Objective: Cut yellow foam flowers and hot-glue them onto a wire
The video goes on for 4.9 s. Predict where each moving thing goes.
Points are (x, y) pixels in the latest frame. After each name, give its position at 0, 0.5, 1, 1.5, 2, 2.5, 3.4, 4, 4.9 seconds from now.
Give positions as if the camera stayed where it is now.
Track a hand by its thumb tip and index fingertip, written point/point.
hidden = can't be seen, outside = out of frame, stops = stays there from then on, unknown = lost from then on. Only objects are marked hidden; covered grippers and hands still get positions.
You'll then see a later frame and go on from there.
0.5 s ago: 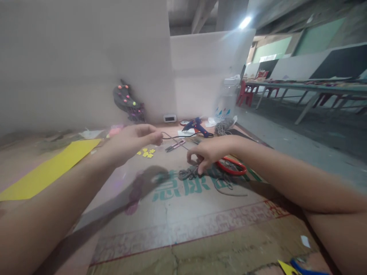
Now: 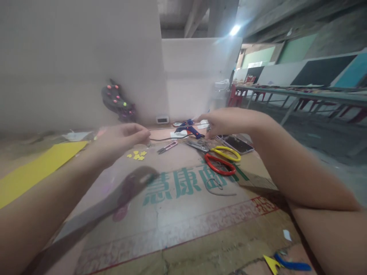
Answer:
short piece of twine: (165, 146) (164, 150) (165, 164) (164, 164) (164, 164) (164, 163) (164, 163) (164, 163) hidden
loose bundle of twine: (211, 136) (209, 143) stops
right hand: (207, 136)/(199, 122) (173, 144)/(168, 127) (168, 157)/(168, 160) (169, 162)/(167, 164) (169, 161)/(167, 163) (169, 161)/(167, 163) (169, 161)/(167, 163) (169, 161)/(167, 163) (166, 151)/(167, 158)

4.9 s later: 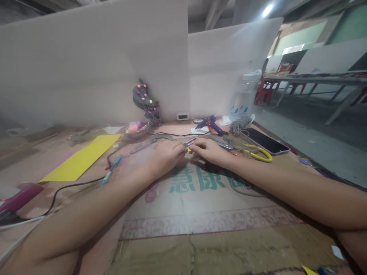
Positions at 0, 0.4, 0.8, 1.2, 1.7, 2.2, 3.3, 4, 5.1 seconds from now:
blue hot glue gun: (209, 124) (209, 124) (209, 124) (209, 124) (209, 123) (210, 123) (218, 109) (214, 143) (210, 147)
left hand: (184, 152)/(184, 154) (185, 145)/(188, 145) (189, 150)/(188, 155) (188, 149)/(186, 155) (186, 147)/(185, 152) (187, 148)/(185, 153) (185, 146)/(183, 152) stops
right hand: (189, 147)/(190, 153) (193, 145)/(192, 150) (191, 147)/(190, 150) (190, 148)/(190, 152) (212, 126)/(216, 124) (214, 130)/(214, 123) (214, 121)/(209, 119) (208, 148)/(212, 155) (204, 153)/(206, 150)

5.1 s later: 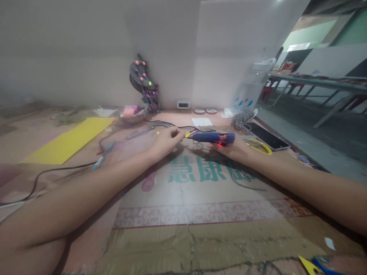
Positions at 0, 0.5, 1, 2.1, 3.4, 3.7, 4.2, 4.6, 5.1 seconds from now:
blue hot glue gun: (213, 138) (213, 138) (213, 138) (214, 137) (208, 111) (209, 114) (197, 110) (202, 113) (204, 113)
right hand: (206, 144)/(208, 141) (208, 145)/(210, 142) (207, 144)/(210, 142) (207, 142)/(212, 141) (207, 116)/(210, 116) (209, 120)/(212, 119) (198, 115)/(201, 115) (202, 119)/(206, 117) (202, 138)/(200, 136)

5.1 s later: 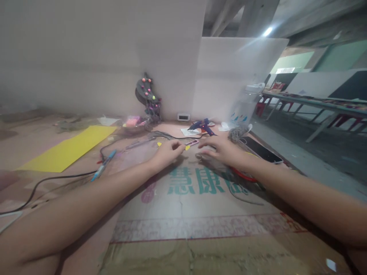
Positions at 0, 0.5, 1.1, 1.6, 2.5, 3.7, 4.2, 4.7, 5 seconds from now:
small yellow foam petal: (188, 148) (189, 149) (193, 154) (194, 156) (196, 156) (194, 156) (194, 155) (192, 152) (192, 152)
short piece of twine: (200, 158) (199, 162) (198, 159) (198, 158) (198, 158) (197, 159) (198, 156) (199, 151) (198, 151)
left hand: (186, 147)/(183, 152) (188, 148)/(184, 154) (190, 152)/(188, 158) (191, 154)/(190, 159) (195, 156)/(191, 161) (196, 162)/(192, 164) (193, 157)/(190, 162) (191, 153)/(188, 158) (191, 153)/(188, 157)
right hand: (201, 150)/(199, 148) (200, 157)/(196, 160) (198, 157)/(196, 159) (197, 157)/(198, 157) (198, 154)/(198, 160) (197, 157)/(196, 159) (197, 156)/(195, 153) (203, 153)/(199, 151) (198, 156)/(196, 159)

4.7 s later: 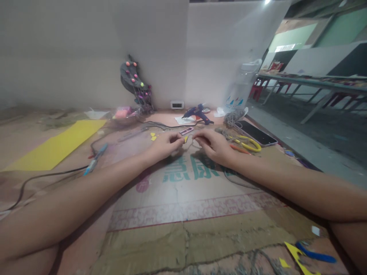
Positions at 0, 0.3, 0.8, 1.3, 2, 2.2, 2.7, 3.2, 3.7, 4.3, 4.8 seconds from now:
right hand: (197, 139)/(192, 138) (192, 143)/(191, 146) (194, 143)/(190, 146) (196, 142)/(191, 142) (197, 143)/(190, 144) (192, 144)/(190, 147) (192, 144)/(191, 148) (192, 143)/(191, 148) (191, 141)/(190, 146) (188, 149)/(188, 147) (201, 129)/(192, 122)

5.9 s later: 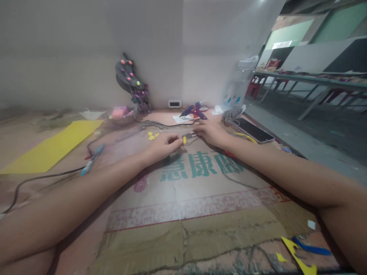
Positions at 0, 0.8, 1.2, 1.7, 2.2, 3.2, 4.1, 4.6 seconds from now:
small yellow foam petal: (185, 140) (180, 135) (180, 134) (180, 134) (180, 133) (183, 137) (185, 139) (185, 139)
pink thread snips: (192, 135) (189, 132) (187, 133) (187, 134) (187, 133) (188, 131) (184, 133) (184, 133)
left hand: (184, 141)/(180, 148) (181, 137)/(177, 143) (180, 136)/(177, 141) (179, 136)/(177, 142) (180, 136)/(177, 142) (183, 138)/(179, 145) (184, 141)/(181, 149) (184, 141)/(181, 148)
right hand: (197, 133)/(193, 133) (194, 132)/(187, 127) (192, 135)/(187, 129) (192, 135)/(187, 130) (191, 135)/(187, 130) (195, 131)/(188, 122) (187, 141)/(185, 142) (187, 138)/(185, 140)

